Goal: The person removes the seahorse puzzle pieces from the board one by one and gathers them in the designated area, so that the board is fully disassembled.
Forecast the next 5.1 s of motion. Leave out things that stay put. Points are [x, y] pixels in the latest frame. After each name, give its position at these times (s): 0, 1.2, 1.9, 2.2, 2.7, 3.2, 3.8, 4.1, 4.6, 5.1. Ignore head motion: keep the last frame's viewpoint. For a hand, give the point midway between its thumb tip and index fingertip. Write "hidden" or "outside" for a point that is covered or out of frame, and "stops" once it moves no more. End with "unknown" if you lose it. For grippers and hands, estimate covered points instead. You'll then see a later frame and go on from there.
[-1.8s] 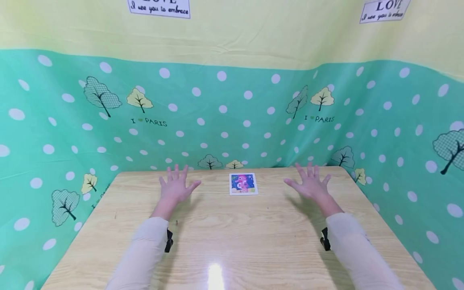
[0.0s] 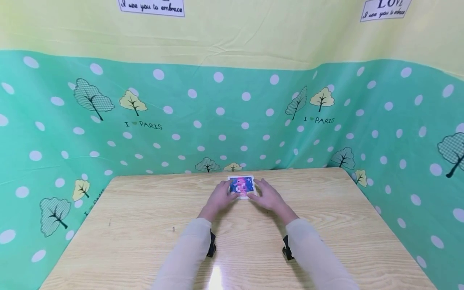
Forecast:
seahorse puzzle board: [242, 187] [242, 190] [244, 202] [245, 210] [247, 220] stops
blue corner puzzle piece: [249, 180] [249, 182] [251, 194] [252, 201] [254, 210] stops
pink seahorse head puzzle piece: [241, 181] [241, 184] [242, 196] [244, 203] [246, 212] stops
left hand: [233, 187] [233, 195] [234, 211] [235, 219] [235, 230] stops

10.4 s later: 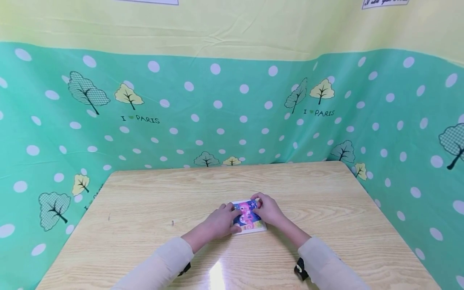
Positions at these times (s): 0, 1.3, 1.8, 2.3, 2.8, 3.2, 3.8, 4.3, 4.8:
blue corner puzzle piece: [254, 205] [254, 205] [254, 205] [254, 204] [254, 203] [256, 202] [259, 201] [266, 198] [273, 195]
right hand: [250, 207] [251, 206] [251, 205] [252, 205] [253, 203] [255, 202] [259, 200] [266, 196] [273, 193]

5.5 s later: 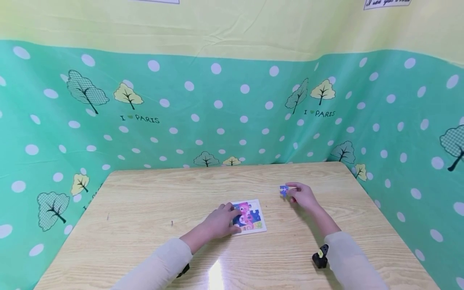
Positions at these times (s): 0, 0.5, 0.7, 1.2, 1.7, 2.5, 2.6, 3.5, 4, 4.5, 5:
blue corner puzzle piece: [284, 191] [291, 190] [293, 190] [296, 190] [300, 191] [304, 193] stops
right hand: [286, 189] [293, 188] [295, 188] [298, 189] [303, 189] [307, 192] stops

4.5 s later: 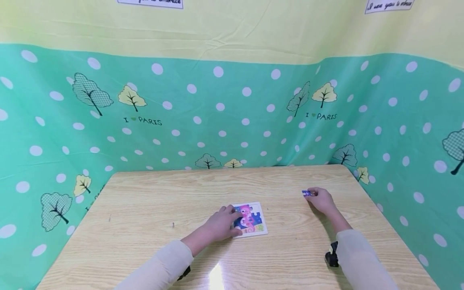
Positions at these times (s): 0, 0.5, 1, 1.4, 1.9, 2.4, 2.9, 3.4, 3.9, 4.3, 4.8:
right hand: [307, 194] [307, 195] [307, 195] [300, 194] [289, 195] [279, 197] [271, 199] [263, 201] [256, 203] [250, 205] [247, 206]

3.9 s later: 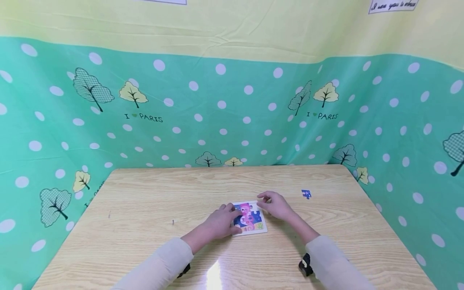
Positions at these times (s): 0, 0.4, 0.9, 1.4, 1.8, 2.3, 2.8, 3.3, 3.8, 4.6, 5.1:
pink seahorse head puzzle piece: [246, 208] [246, 208] [246, 208] [246, 208] [246, 208] [245, 208] [245, 207] [245, 206] [254, 200] [274, 196] [279, 196]
right hand: [255, 202] [250, 204] [247, 205] [244, 206] [244, 207] [244, 206] [245, 205] [246, 203] [255, 197] [276, 193] [281, 194]

